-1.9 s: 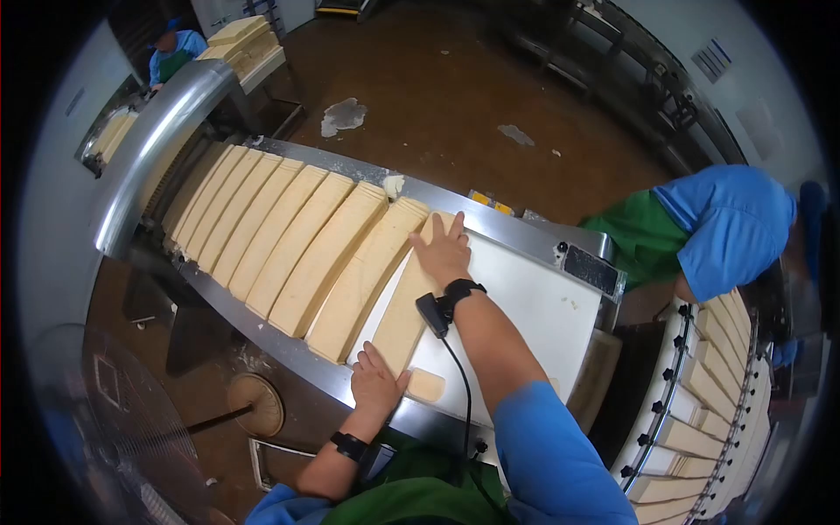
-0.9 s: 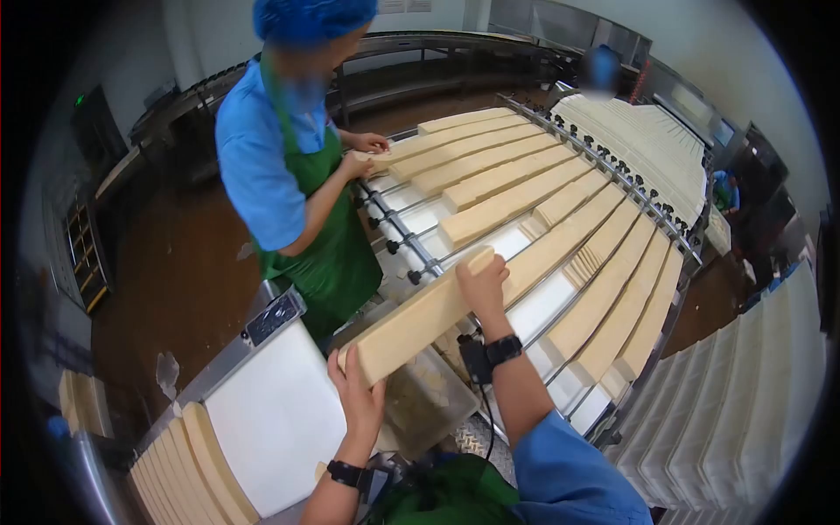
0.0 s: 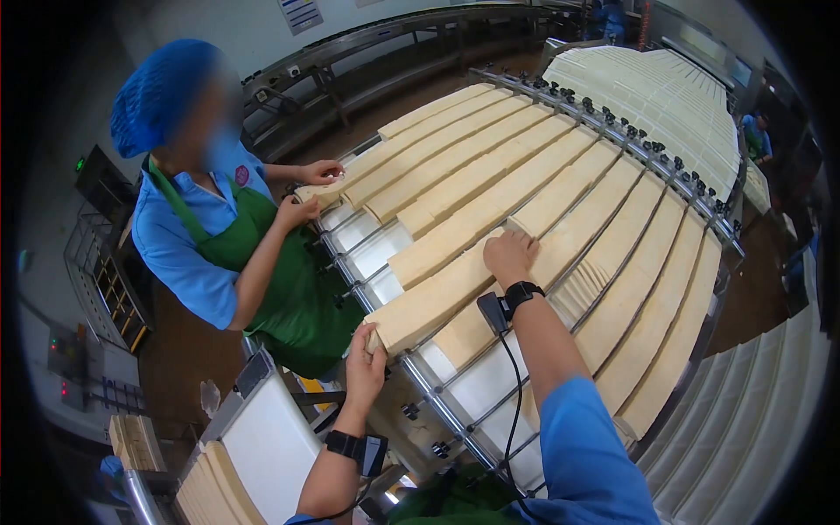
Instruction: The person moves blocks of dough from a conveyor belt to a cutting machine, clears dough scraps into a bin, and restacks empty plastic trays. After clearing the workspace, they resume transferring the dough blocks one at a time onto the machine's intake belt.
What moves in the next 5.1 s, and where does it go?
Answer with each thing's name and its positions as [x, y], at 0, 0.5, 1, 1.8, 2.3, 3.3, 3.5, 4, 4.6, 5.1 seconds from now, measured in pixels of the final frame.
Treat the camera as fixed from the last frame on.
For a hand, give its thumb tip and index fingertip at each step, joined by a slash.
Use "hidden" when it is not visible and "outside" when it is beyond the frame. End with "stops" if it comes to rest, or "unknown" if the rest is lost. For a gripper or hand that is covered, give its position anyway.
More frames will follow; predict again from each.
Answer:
long dough block: [440, 294] [447, 289] [519, 290] stops
long dough block: [230, 486] [230, 486] [230, 486] [248, 485] [270, 472] [494, 375] [504, 364] [527, 351] [538, 336] [538, 336]
thin dough end slice: [371, 341] [356, 358] hidden hidden hidden hidden hidden hidden hidden hidden
thin dough end slice: hidden hidden hidden hidden hidden [422, 431] [441, 421] [466, 405] [387, 437] hidden
left hand: [377, 348]/[372, 325] [357, 372]/[351, 352] [283, 491]/[266, 487] [271, 522]/[251, 524] outside/[266, 510] [430, 446]/[424, 415] [448, 428]/[448, 399] [471, 409]/[475, 382] [386, 451]/[369, 420] [346, 496]/[346, 494]
right hand: [497, 240]/[510, 237] [464, 262]/[488, 237] [331, 406]/[329, 384] [217, 464]/[210, 442] [240, 440]/[248, 412] [555, 294]/[567, 297] [568, 280]/[580, 276] [578, 279]/[590, 270] [442, 407]/[449, 382] [413, 420]/[404, 406]

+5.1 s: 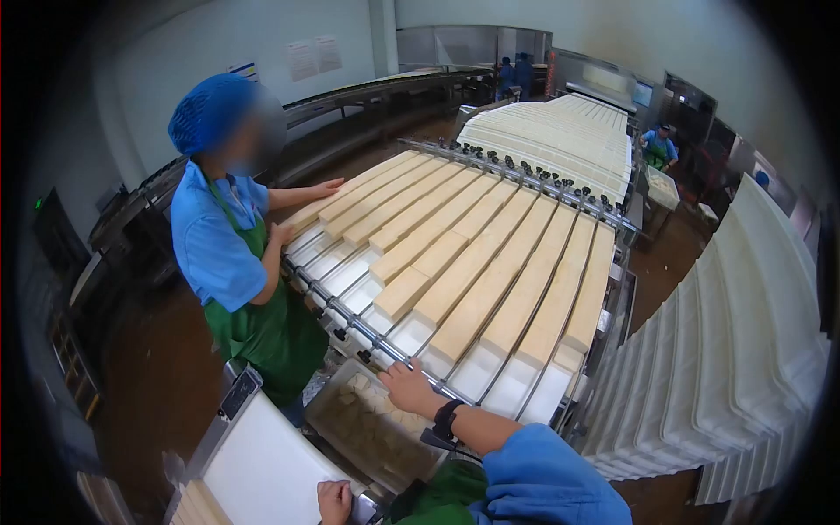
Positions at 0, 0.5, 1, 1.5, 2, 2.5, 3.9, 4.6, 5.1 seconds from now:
long dough block: outside outside outside outside outside outside [246, 504] [275, 479] [400, 434]
right hand: [394, 389]/[385, 379] [391, 391]/[381, 380] [392, 392]/[382, 380] [391, 392]/[381, 382] [390, 390]/[380, 381] [387, 390]/[377, 382] [241, 481]/[230, 456] [237, 451]/[241, 421] [446, 379]/[481, 364]

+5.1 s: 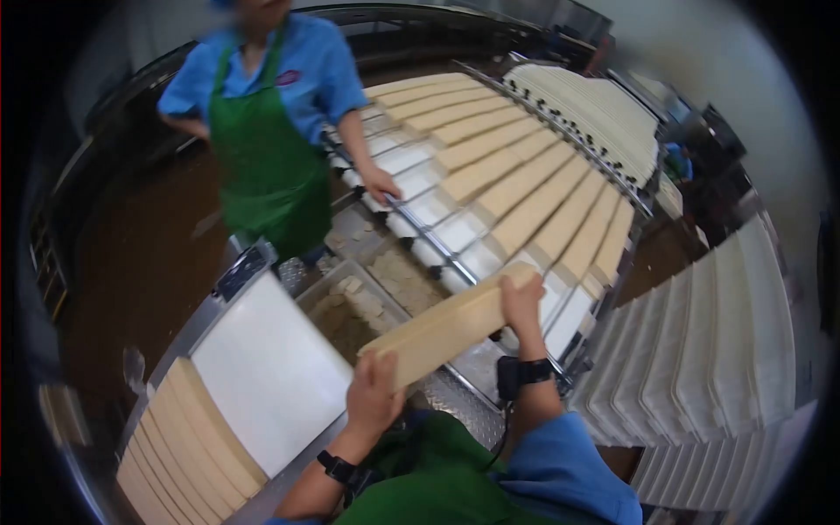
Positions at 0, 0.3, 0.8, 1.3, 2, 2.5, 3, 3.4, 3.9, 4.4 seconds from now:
long dough block: [446, 327] [565, 350] [585, 324] [587, 313] [584, 305] stops
thin dough end slice: hidden hidden [555, 374] [570, 358] [371, 344] hidden hidden hidden hidden hidden
square dough scrap: hidden hidden hidden hidden hidden hidden [314, 393] [314, 393] [314, 393] [288, 422]
left hand: [394, 387]/[381, 350] [513, 403]/[538, 397] [540, 384]/[568, 375] [556, 366]/[576, 357] [386, 358]/[382, 346] [375, 387]/[373, 383] [379, 387]/[377, 382] [379, 386]/[377, 384] [378, 389]/[377, 382] [317, 400]/[316, 393]
right hand: [503, 278]/[532, 273] [582, 303]/[588, 302] [591, 280]/[596, 277] [587, 297]/[594, 284] [561, 346]/[562, 335] [545, 355]/[557, 329] [529, 457]/[525, 457] [507, 454]/[503, 453] [496, 437]/[490, 433] [510, 430]/[496, 435]

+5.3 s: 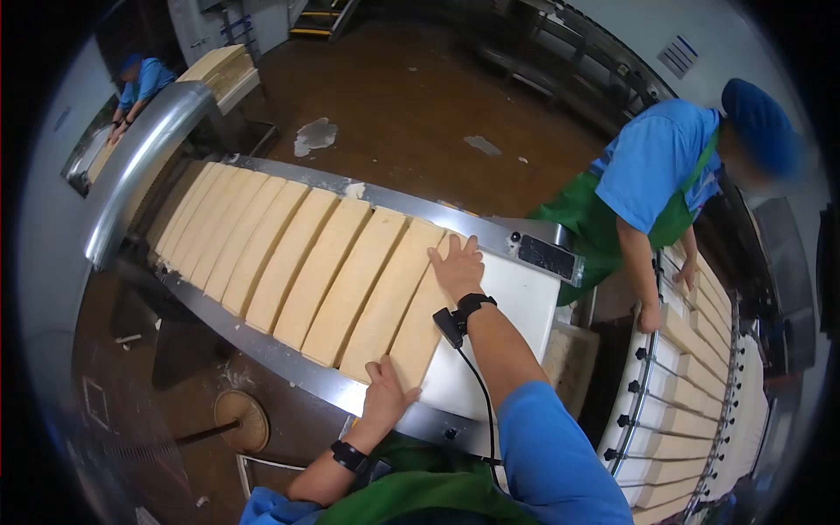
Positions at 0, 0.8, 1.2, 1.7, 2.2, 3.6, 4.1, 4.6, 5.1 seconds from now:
long dough block: [424, 315] [625, 465] [634, 508] [643, 507] stops
thin dough end slice: hidden hidden [620, 504] [614, 474] hidden hidden hidden hidden hidden
left hand: [417, 394]/[384, 358] [574, 467]/[604, 441] [603, 517]/[625, 510] [602, 478]/[625, 465] [547, 449]/[536, 443] stops
right hand: [434, 253]/[457, 240] [644, 461]/[648, 471] [645, 493]/[651, 498] [610, 511]/[638, 509] [607, 512]/[630, 508] [609, 510]/[624, 510] [616, 506]/[626, 507] unknown

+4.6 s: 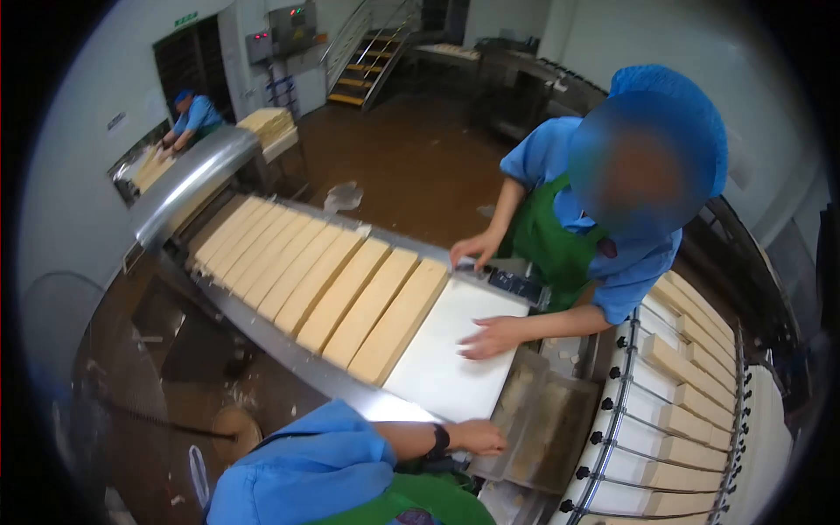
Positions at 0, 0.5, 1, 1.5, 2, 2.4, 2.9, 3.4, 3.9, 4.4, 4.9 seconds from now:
long dough block: [369, 307] [369, 307] [381, 306] [389, 303] [394, 308] [423, 326] [538, 407] [609, 496] [643, 503] [640, 497] [640, 497]
thin dough end slice: hidden hidden hidden hidden hidden hidden hidden [585, 487] [598, 475] hidden hidden

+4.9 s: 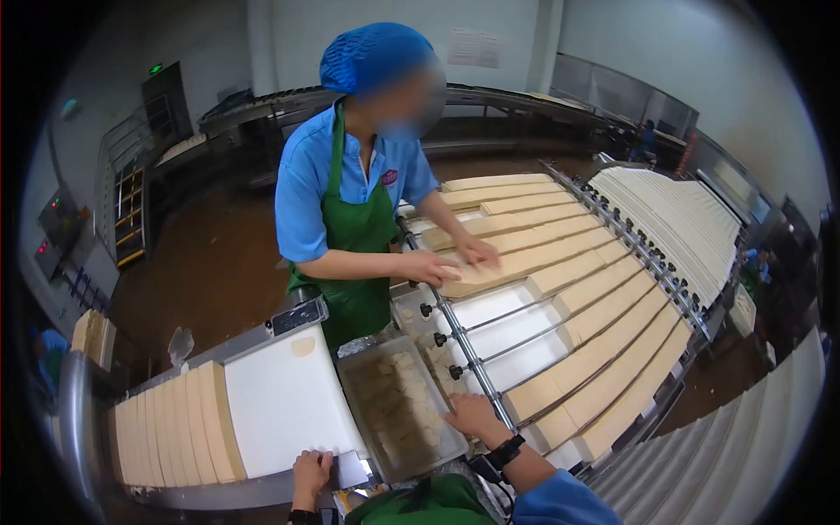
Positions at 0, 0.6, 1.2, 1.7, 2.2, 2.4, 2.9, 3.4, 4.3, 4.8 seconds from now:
long dough block: [219, 421] [219, 421] [246, 418] [262, 416] [360, 387] [418, 362] [514, 323] [522, 319] [530, 324] [530, 324]
thin dough end slice: hidden hidden hidden hidden hidden [342, 376] [465, 336] [427, 364] hidden hidden
left hand: [330, 455]/[322, 461] [258, 479]/[227, 474] [249, 466]/[223, 460] [255, 466]/[229, 450] [318, 432]/[297, 404] [369, 399]/[353, 366] [467, 345]/[470, 324] [410, 370]/[412, 354] [327, 443]/[328, 442] [326, 447]/[328, 445]
right hand: [445, 412]/[453, 396] [390, 397]/[400, 399] [227, 388]/[230, 365] [232, 372]/[245, 352] [374, 349]/[408, 338] [465, 323]/[496, 321] [541, 312]/[554, 307] [476, 343]/[480, 319] [445, 364]/[446, 368] [447, 363]/[447, 367]

